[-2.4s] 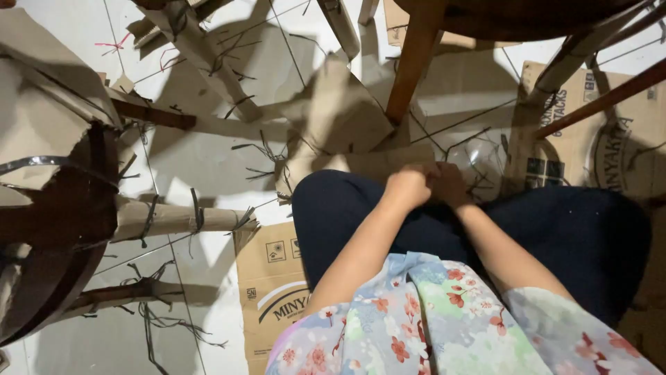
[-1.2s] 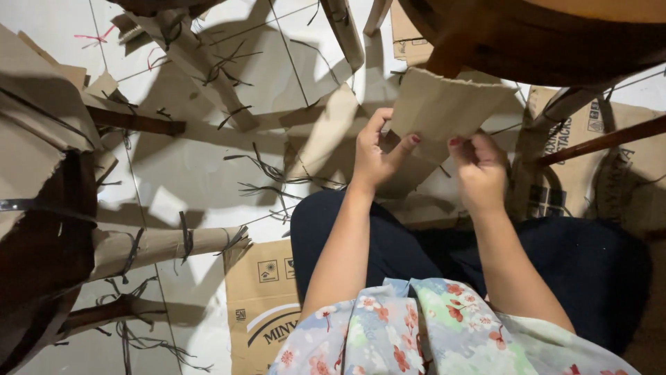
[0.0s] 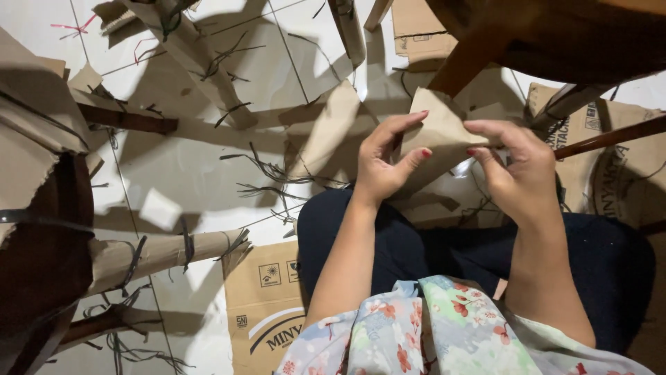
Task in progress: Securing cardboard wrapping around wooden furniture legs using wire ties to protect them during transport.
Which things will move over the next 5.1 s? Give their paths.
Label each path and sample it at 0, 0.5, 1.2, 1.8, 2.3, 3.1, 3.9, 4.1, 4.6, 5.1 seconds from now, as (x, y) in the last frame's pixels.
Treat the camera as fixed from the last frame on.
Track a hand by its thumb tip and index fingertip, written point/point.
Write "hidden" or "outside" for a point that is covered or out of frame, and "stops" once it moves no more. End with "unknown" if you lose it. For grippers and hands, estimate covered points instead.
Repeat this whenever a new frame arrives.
brown cardboard sheet: (437, 141) (460, 131) (464, 90) (451, 77) (458, 70) (460, 68) (458, 70) (459, 65) (459, 62) (457, 59)
black tie string: hidden hidden hidden hidden hidden (490, 103) (478, 87) (476, 85) hidden hidden
left hand: (428, 151)/(422, 116) (451, 112)/(460, 95) (446, 64)/(446, 63) (411, 75)/(408, 74) (479, 82)/(442, 37) (480, 80)/(440, 52) (471, 79)/(437, 58) (470, 75)/(439, 54) (469, 77)/(444, 49) (448, 64)/(437, 55)
right hand: (475, 148)/(469, 126) (487, 128)/(495, 115) (509, 97)/(508, 101) (489, 77)/(478, 78) (508, 94)/(494, 103) (501, 123)/(509, 110) (482, 81)/(483, 89) (490, 66)/(487, 78) (471, 76)/(468, 74) (444, 68)/(456, 73)

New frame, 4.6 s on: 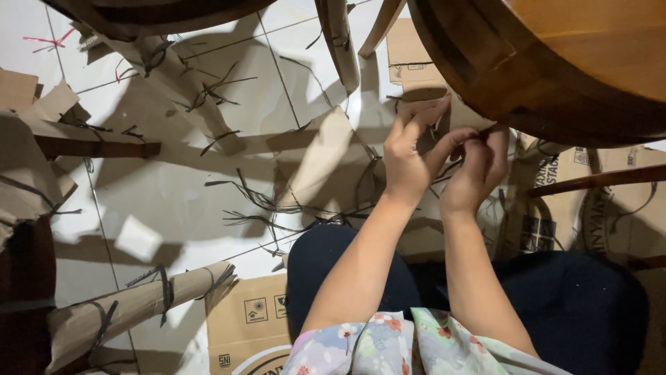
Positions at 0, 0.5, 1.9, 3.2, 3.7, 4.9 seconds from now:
black tie string: hidden hidden (391, 84) (481, 143) (478, 146) (449, 127)
left hand: (472, 131)/(446, 102) (449, 114)/(437, 102) (390, 85)/(399, 80) (490, 140)/(478, 146) (485, 147)/(481, 151) (439, 121)/(427, 109)
right hand: (475, 131)/(470, 129) (445, 118)/(457, 123) (438, 109)/(473, 93) (472, 165)/(470, 163) (472, 170)/(478, 152) (476, 143)/(461, 141)

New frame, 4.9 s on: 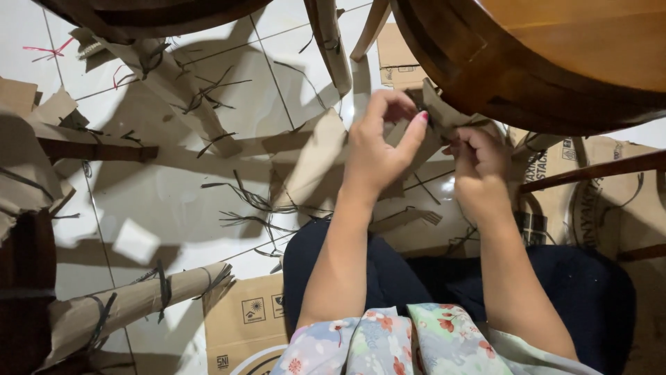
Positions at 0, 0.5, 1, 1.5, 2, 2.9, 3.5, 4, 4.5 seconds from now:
black tie string: (437, 123) (438, 119) (442, 137) (424, 118) (433, 118) (451, 126) (454, 129) (445, 125) (433, 113)
left hand: (427, 117)/(414, 106) (449, 132)/(437, 129) (428, 140)/(430, 141) (417, 106)/(422, 112) (404, 98)/(403, 104) (434, 119)/(435, 127) (443, 126)/(436, 132) (445, 120)/(435, 120) (429, 121)/(417, 106)
right hand: (463, 139)/(449, 137) (463, 134)/(455, 132) (469, 139)/(466, 146) (443, 150)/(441, 160) (489, 140)/(478, 138) (466, 133)/(472, 140) (441, 140)/(438, 153) (453, 128)/(447, 130) (454, 127)/(442, 121)

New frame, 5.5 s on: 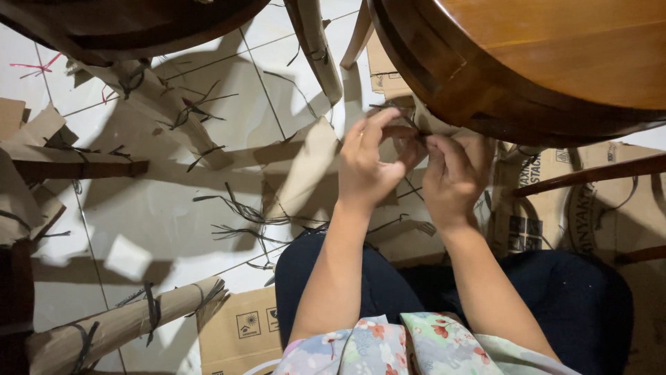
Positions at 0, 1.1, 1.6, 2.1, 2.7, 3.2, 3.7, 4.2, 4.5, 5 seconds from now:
black tie string: hidden hidden hidden hidden hidden hidden hidden (366, 245) (359, 245) (344, 236)
left hand: (407, 141)/(399, 114) (414, 147)/(396, 117) (406, 138)/(376, 136) (396, 130)/(369, 128) (403, 219)/(394, 206) (427, 267)/(422, 253) (355, 257)/(355, 226) (335, 219)/(337, 199) (322, 198)/(325, 177) (325, 192)/(329, 174)
right hand: (439, 136)/(430, 141) (438, 137)/(430, 139) (447, 144)/(437, 148) (451, 180)/(449, 176) (453, 256)/(449, 252) (420, 262)/(425, 261) (407, 279)/(415, 277) (400, 232)/(401, 234) (370, 239)/(369, 234) (338, 230)/(342, 222)

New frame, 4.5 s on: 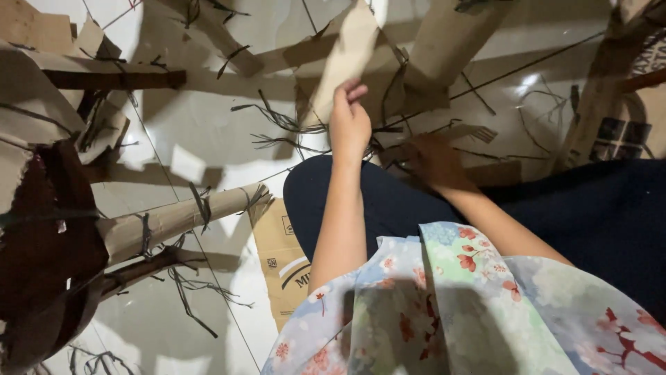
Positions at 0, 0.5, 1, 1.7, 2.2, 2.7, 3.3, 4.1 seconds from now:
brown cardboard sheet: (447, 44) (447, 44) (447, 44) (447, 44) (449, 45) (456, 37) (458, 37) (464, 33)
black tie string: (395, 158) (382, 149) (441, 126) (469, 102) (523, 91) (527, 35) (471, 67) (429, 22)
left hand: (352, 106)/(356, 80) (356, 99)/(360, 77) (427, 124)/(432, 106) (443, 86)/(437, 92) (441, 78)/(413, 64) (452, 71)/(425, 45) (447, 72)/(429, 47) (433, 13)/(445, 7)
right hand: (407, 152)/(407, 147) (374, 143)/(379, 134) (452, 138)/(460, 125) (500, 101)/(503, 99) (547, 98)/(547, 95) (535, 61)/(543, 59) (462, 65)/(471, 38) (437, 65)/(451, 33)

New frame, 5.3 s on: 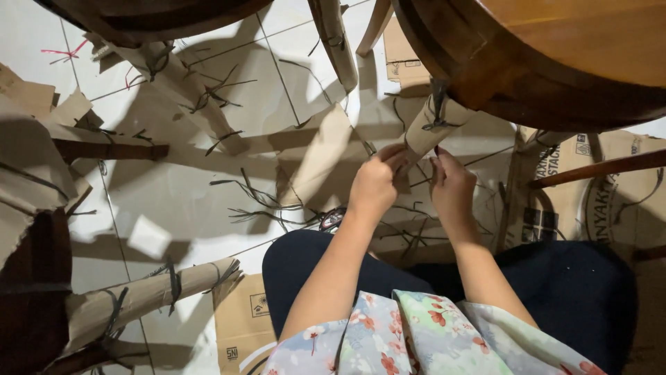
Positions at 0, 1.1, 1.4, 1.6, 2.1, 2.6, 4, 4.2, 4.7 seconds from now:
black tie string: (425, 160) (421, 165) (412, 167) (418, 161) (423, 161) (424, 157) (408, 161) (408, 158) (410, 153)
left hand: (395, 169)/(406, 157) (423, 168)/(431, 156) (423, 164)/(429, 159) (417, 163)/(422, 157) (420, 162)/(425, 156) (416, 153)/(418, 150) (404, 164)/(402, 172) (397, 158)/(395, 168) (392, 145)/(391, 155)
right hand: (436, 157)/(435, 148) (413, 184)/(412, 184) (410, 172)/(411, 170) (428, 162)/(422, 152) (436, 154)/(427, 157) (421, 159)/(427, 155) (419, 166)/(413, 160) (422, 161)/(417, 159) (433, 156)/(430, 153)

